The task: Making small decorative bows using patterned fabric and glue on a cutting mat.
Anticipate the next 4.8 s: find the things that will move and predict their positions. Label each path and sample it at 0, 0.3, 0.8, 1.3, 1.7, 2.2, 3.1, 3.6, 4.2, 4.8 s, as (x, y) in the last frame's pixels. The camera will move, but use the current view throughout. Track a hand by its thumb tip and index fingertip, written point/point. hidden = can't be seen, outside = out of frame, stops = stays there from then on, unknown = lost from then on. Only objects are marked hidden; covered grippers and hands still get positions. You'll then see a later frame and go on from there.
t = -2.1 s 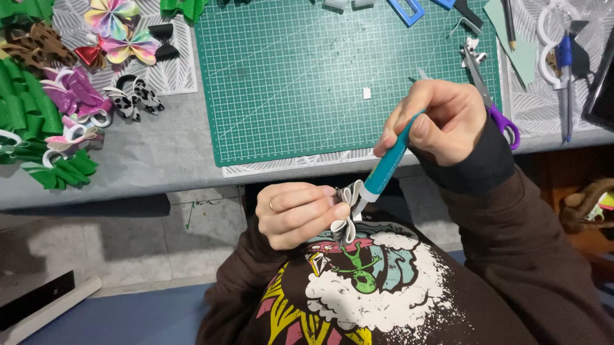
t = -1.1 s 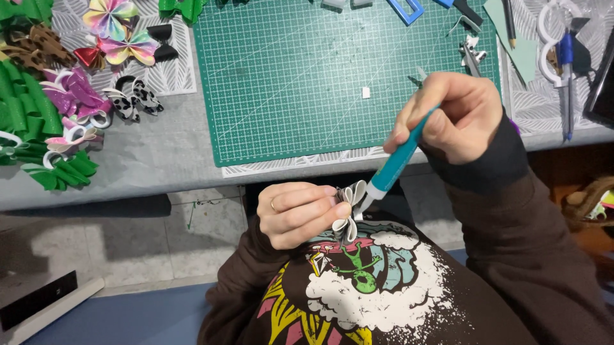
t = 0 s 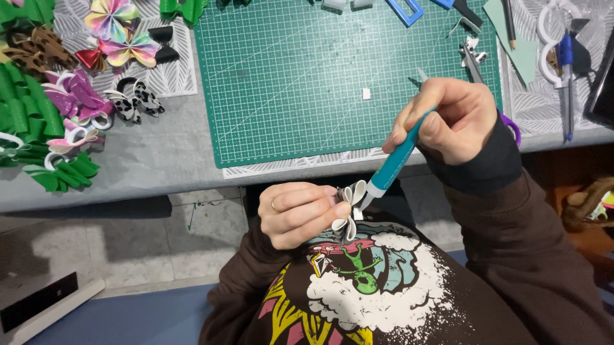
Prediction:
grey leopard-print bow: (349, 210) (349, 210) (328, 175) (325, 155) (331, 155) (332, 161) (321, 154) (301, 147) (318, 139) (318, 136)
teal glue tube: (393, 163) (393, 161) (399, 109) (381, 115) (375, 107) (375, 107) (375, 107) (382, 98) (389, 69) (389, 69)
left hand: (340, 200)/(348, 204) (343, 201)/(347, 205) (341, 176)/(330, 164) (328, 162)/(322, 145) (333, 163)/(330, 146) (336, 166)/(334, 149) (321, 158)/(323, 146) (302, 149)/(309, 140) (318, 143)/(323, 130) (318, 140)/(323, 128)
right hand: (425, 123)/(415, 124) (424, 121)/(417, 121) (433, 89)/(439, 74) (397, 117)/(397, 98) (362, 169)/(365, 141) (347, 173)/(355, 161) (370, 152)/(379, 133) (378, 110)/(377, 93) (367, 106)/(367, 93) (374, 102)/(364, 94)

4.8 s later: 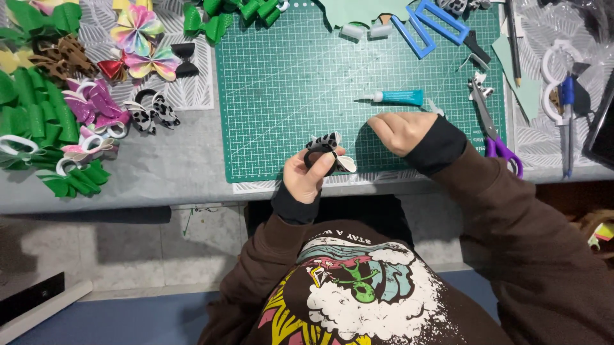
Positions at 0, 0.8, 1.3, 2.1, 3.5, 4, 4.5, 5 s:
grey leopard-print bow: (329, 153) (331, 160) (332, 157) (335, 146) stops
small white-backed fabric strip: hidden (400, 145) (393, 148) (364, 161) (353, 151) stops
left hand: (329, 158)/(334, 146) (331, 165)/(335, 149) (332, 163)/(336, 152) (338, 152)/(335, 132) (342, 157)/(338, 138) (342, 156)/(340, 140) (341, 155)/(339, 140) (340, 155)/(334, 134)
right hand: (384, 125)/(375, 117) (408, 148)/(411, 141) (400, 155)/(402, 149) (369, 165)/(382, 153) (354, 153)/(384, 151) (354, 153)/(381, 150) (356, 154)/(377, 153) (355, 153)/(375, 153)

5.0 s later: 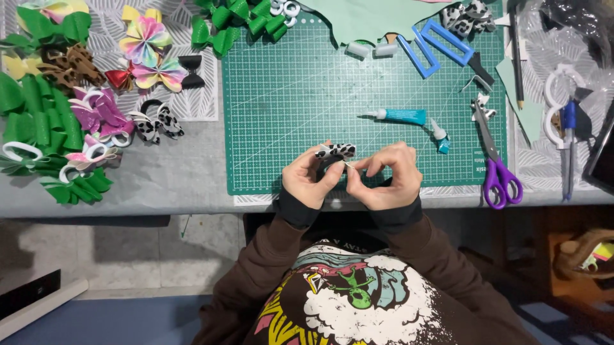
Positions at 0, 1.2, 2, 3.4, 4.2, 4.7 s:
small white-backed fabric strip: (347, 164) (349, 163) (349, 163) (367, 153) stops
left hand: (339, 167)/(334, 146) (341, 167)/(341, 155) (340, 166)/(339, 153) (326, 162)/(332, 154) stops
right hand: (353, 166)/(373, 168) (354, 165)/(371, 167) (355, 167)/(371, 168) (370, 157)/(385, 154) (368, 157)/(378, 146) (369, 158)/(378, 147)

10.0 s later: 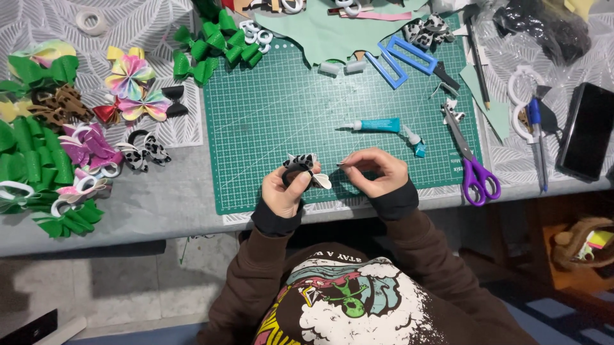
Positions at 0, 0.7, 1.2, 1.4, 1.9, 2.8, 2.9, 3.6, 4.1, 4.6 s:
small white-backed fabric strip: (341, 165) (341, 165) (341, 165) (343, 163) (338, 171) (322, 174) stops
right hand: (348, 169)/(350, 160) (347, 169)/(351, 160) (347, 169)/(350, 160) (350, 168)/(352, 160) (345, 175)/(355, 164) (327, 177)/(352, 165) stops

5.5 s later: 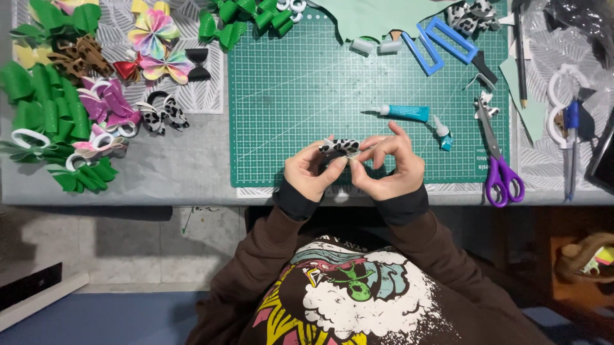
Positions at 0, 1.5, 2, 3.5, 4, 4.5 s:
grey leopard-print bow: (339, 149) (340, 151) (341, 151) (340, 152) (329, 150) (325, 150)
small white-backed fabric strip: (350, 158) (352, 160) (352, 161) (352, 161) (393, 146) (377, 150)
left hand: (340, 162)/(338, 141) (343, 164)/(343, 152) (345, 164)/(344, 151) (344, 164)/(343, 154) (330, 155)/(336, 146) (324, 155)/(334, 146)
right hand: (354, 161)/(378, 160) (356, 163)/(382, 165) (355, 164)/(381, 168) (355, 164)/(378, 167) (396, 149)/(420, 151) (382, 155)/(399, 154)

